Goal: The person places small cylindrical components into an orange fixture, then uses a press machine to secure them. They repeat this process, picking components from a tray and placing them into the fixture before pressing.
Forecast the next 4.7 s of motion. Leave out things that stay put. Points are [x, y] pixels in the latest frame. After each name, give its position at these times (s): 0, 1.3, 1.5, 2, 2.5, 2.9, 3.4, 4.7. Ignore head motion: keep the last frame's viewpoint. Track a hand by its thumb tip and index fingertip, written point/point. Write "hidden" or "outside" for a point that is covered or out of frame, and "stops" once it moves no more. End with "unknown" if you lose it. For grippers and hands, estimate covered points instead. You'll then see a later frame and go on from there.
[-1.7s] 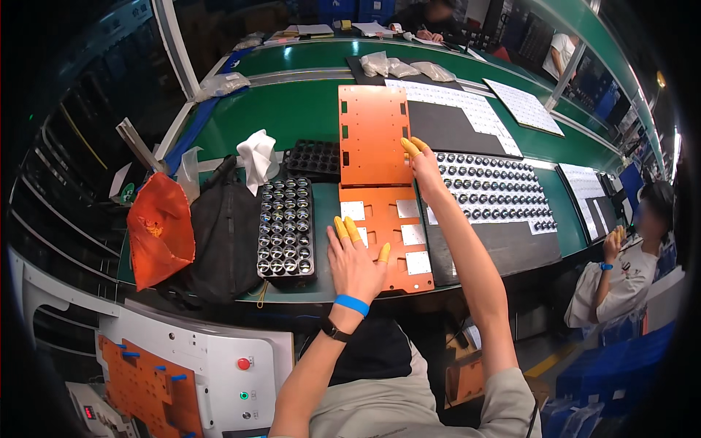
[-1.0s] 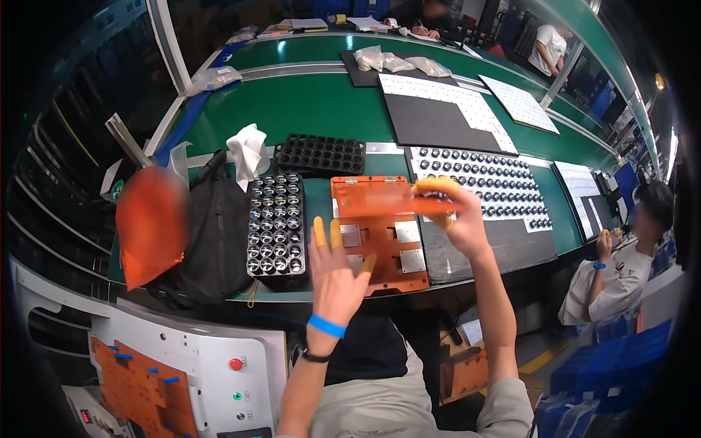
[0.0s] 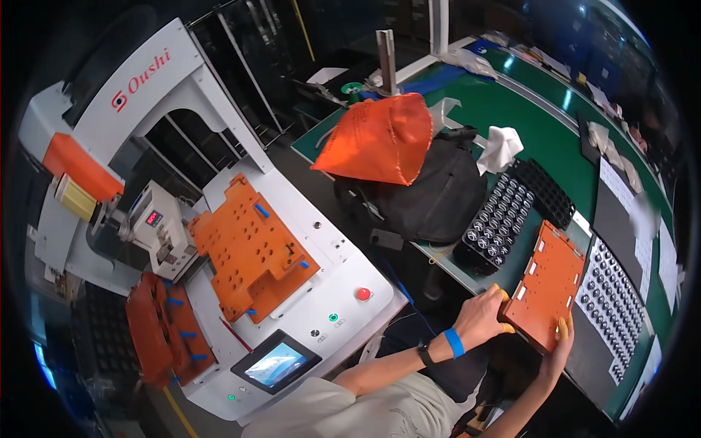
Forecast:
orange hinged fixture: [544, 287] [222, 250] [225, 248] [233, 242] [227, 224] stops
orange hinged fixture: [150, 326] [150, 326] [150, 326] [150, 326] [150, 326] [156, 328] [153, 327] [492, 317]
left hand: [509, 326]/[502, 300] [248, 306]/[226, 301] [247, 295]/[225, 296] [253, 296]/[221, 291] [225, 321]/[209, 313] [174, 370]/[188, 364] [144, 351]/[155, 345] [365, 322]/[394, 305]
right hand: [561, 321]/[564, 306] [257, 244]/[256, 228] [254, 231]/[257, 224] [304, 275]/[301, 262] [333, 313]/[335, 299] [336, 309]/[335, 297] [333, 307]/[337, 295] [492, 372]/[492, 356]

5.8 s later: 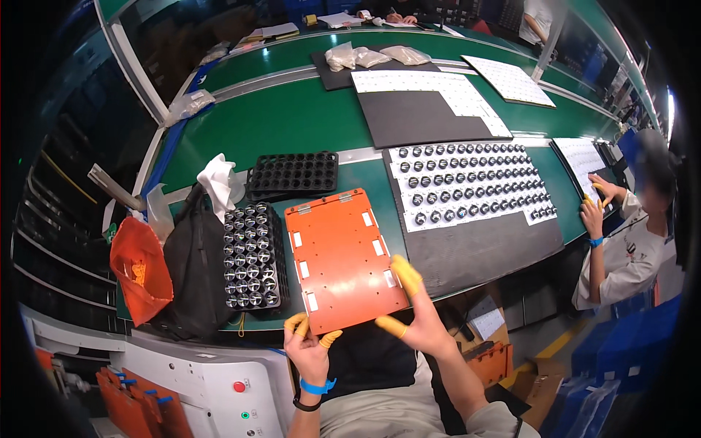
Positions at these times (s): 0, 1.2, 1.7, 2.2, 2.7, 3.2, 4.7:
orange hinged fixture: [343, 261] [333, 218] [334, 206] stops
white square plate with cylindrical component: hidden [366, 218] [366, 218] [373, 216] [466, 239] [464, 266] [525, 218]
white square plate with cylindrical component: hidden [372, 246] [372, 246] [372, 246] [457, 240] [441, 262] [441, 262]
left hand: [339, 329]/[318, 314] [332, 319]/[305, 301] [330, 319]/[307, 304] [326, 317]/[306, 303] [322, 319]/[305, 304] [317, 322]/[298, 306] [316, 321]/[296, 306]
right hand: [380, 316]/[393, 268] [351, 130]/[356, 127] [363, 160]/[378, 162] [377, 209]/[389, 214] [458, 232]/[475, 241] [456, 270]/[472, 261] [529, 222]/[527, 211]

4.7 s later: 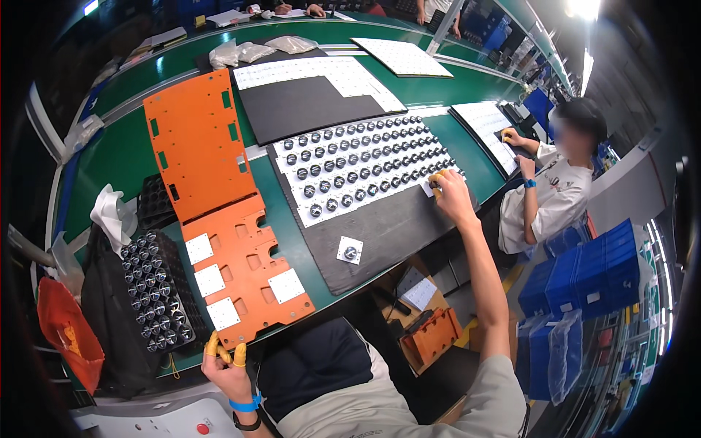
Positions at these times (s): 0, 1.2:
white square plate with cylindrical component: [349, 251] [422, 209]
right hand: [437, 190]/[432, 180] [425, 213]/[427, 200]

